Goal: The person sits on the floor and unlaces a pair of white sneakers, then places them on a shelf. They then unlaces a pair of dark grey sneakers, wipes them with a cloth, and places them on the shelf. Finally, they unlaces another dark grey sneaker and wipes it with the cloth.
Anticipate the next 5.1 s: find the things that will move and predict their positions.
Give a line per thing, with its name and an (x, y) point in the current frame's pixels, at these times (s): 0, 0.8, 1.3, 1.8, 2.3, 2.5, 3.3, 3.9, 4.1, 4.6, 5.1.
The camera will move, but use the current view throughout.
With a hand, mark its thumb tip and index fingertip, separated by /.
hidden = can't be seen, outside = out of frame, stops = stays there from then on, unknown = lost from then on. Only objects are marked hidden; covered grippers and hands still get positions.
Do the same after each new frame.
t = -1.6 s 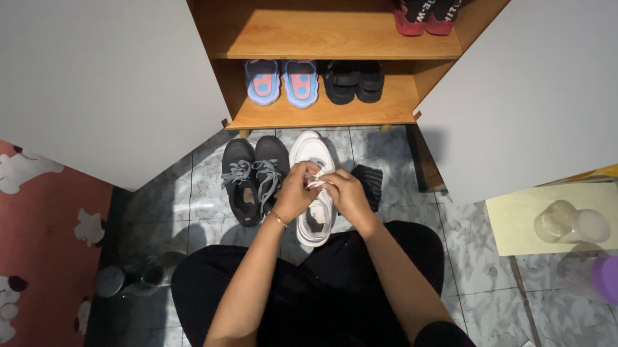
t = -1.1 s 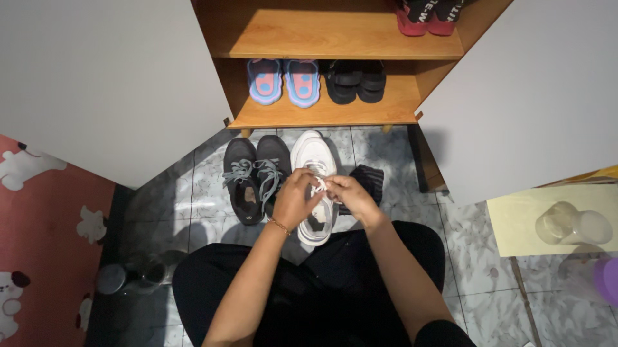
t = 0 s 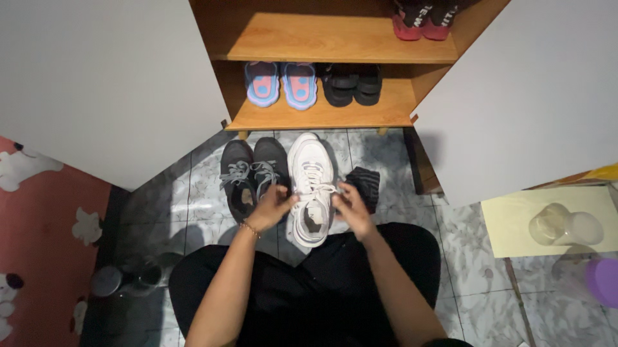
white sneaker: (313, 193) (327, 122) (353, 13) outside (389, 20) stops
white sneaker: (293, 162) (293, 162) (293, 162) (293, 162) (293, 162) (293, 162) (323, 161) (316, 187) stops
left hand: (297, 200)/(285, 192) (328, 164)/(310, 136) (358, 28)/(344, 15) outside outside (327, 83)/(324, 68) (326, 190)/(313, 170) (314, 170)/(311, 172) (287, 146)/(286, 149) (318, 188)/(317, 180) (315, 189)/(311, 187)
right hand: (336, 198)/(340, 187) (348, 169)/(349, 133) (382, 39)/(382, 4) outside outside (379, 84)/(377, 79) (333, 177)/(333, 169) (338, 180)/(337, 178) (366, 158)/(366, 154) (330, 192)/(331, 185) (331, 193)/(330, 190)

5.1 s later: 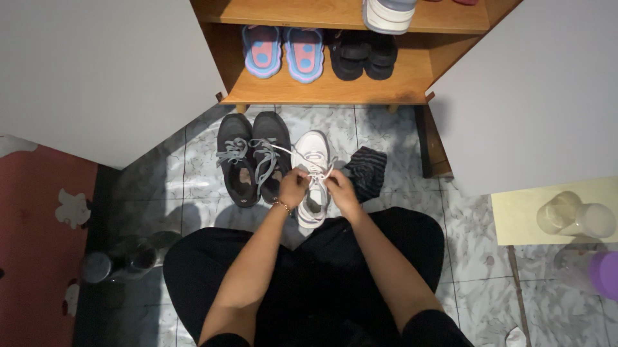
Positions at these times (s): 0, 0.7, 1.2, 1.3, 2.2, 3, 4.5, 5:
left hand: (309, 177)/(305, 176) (293, 163)/(293, 154) (285, 160)/(280, 153) (296, 171)/(291, 170) (304, 170)/(303, 170) (311, 173)/(304, 168) (268, 152)/(279, 166) (258, 166)/(252, 177)
right hand: (325, 181)/(323, 178) (349, 162)/(352, 149) (366, 152)/(374, 140) (345, 168)/(344, 169) (327, 173)/(325, 172) (315, 178)/(316, 169) (332, 172)/(331, 171) (341, 182)/(340, 180)

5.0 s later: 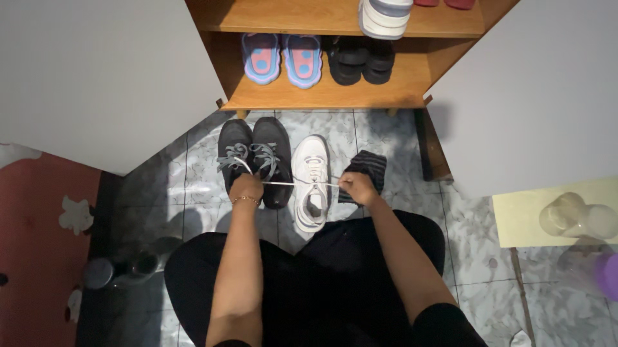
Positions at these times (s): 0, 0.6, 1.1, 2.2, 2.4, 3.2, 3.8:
left hand: (258, 170)/(251, 181) (297, 187)/(294, 187) (302, 169)/(308, 174) (321, 182)/(314, 169) (316, 180)/(313, 172) (311, 183)/(310, 177) (291, 188)/(286, 184)
right hand: (340, 184)/(340, 182) (335, 190)/(335, 190) (341, 176)/(335, 173) (323, 173)/(325, 170) (325, 174)/(325, 170) (326, 172)/(321, 174) (338, 175)/(334, 178)

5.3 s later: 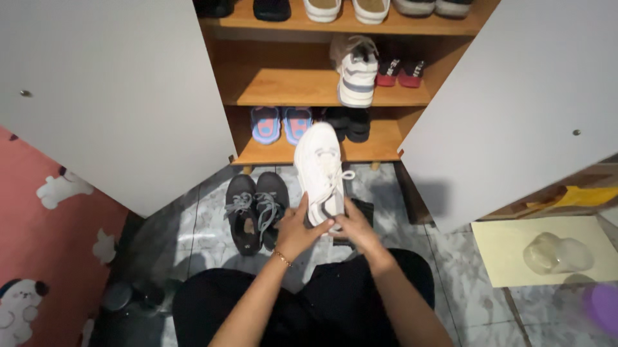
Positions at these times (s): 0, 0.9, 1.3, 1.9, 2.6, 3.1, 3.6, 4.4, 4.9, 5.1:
white sneaker: (322, 175) (328, 41) (326, 27) (329, 79) stops
dark grey sneaker: (242, 213) (242, 213) (242, 213) (242, 213) (276, 191) (277, 201) (287, 166) stops
dark grey sneaker: (271, 207) (271, 207) (271, 207) (271, 207) (308, 195) (319, 206) (320, 198) stops
left hand: (331, 226)/(303, 195) (335, 42)/(307, 35) (335, 14)/(305, 13) (300, 124)/(295, 117) (279, 218)/(264, 203) (274, 234)/(261, 214) (307, 202)/(308, 194) (312, 200)/(312, 196) (289, 178)/(291, 176) (300, 189)/(298, 173)
right hand: (336, 216)/(334, 196) (346, 39)/(342, 34) (348, 9)/(343, 16) (337, 138)/(346, 120) (314, 224)/(323, 211) (325, 237)/(337, 225) (334, 217)/(332, 203) (351, 200)/(350, 198) (380, 184)/(378, 175) (348, 199)/(347, 190)

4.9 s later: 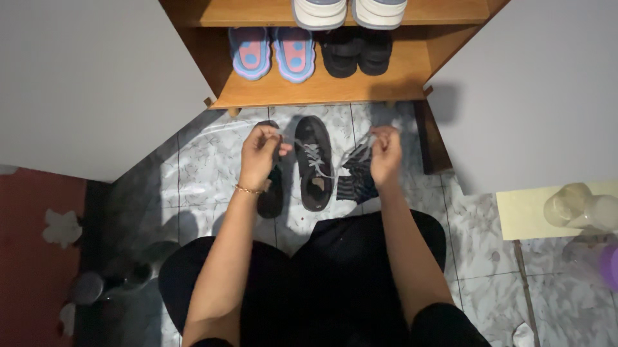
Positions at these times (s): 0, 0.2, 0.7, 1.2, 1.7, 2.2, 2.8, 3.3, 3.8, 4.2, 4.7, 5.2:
dark grey sneaker: (314, 164) (314, 164) (312, 163) (313, 163) (313, 164) (312, 175) stops
left hand: (276, 137)/(278, 135) (288, 149)/(285, 131) (312, 167)/(308, 160) (280, 144)/(278, 138) (285, 161)/(276, 145) (310, 193)/(304, 174) (293, 172)/(285, 172) (311, 161)/(317, 158) (318, 166)/(324, 160) (310, 155)/(317, 159) (289, 139)/(310, 155) (270, 134)/(314, 155)
right hand: (378, 140)/(376, 130) (342, 156)/(341, 146) (321, 163)/(323, 159) (370, 139)/(373, 132) (338, 167)/(349, 158) (324, 191)/(330, 181) (334, 174)/(336, 175) (340, 165)/(335, 167) (327, 162)/(321, 156) (328, 157)/(330, 153) (382, 141)/(386, 133) (322, 170)/(324, 161)

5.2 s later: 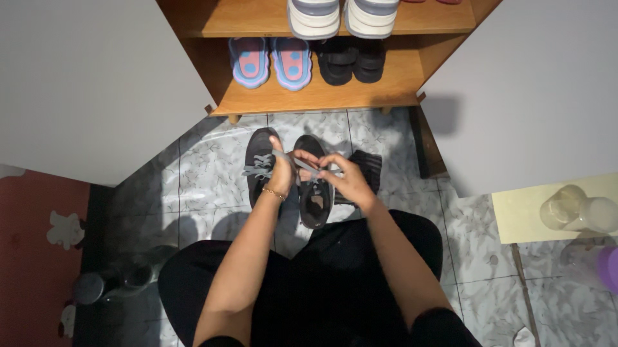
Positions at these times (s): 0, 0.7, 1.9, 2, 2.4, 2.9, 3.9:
left hand: (270, 140)/(313, 160) (291, 150)/(297, 149) (280, 172)/(274, 173) (271, 176)/(266, 175) (253, 180)/(252, 178) (300, 182)/(300, 182) (302, 190)/(297, 191)
right hand: (322, 174)/(323, 165) (322, 173)/(323, 173) (339, 171)/(343, 172) (348, 168)/(352, 172) (358, 174)/(362, 166) (326, 180)/(325, 176) (330, 189)/(330, 180)

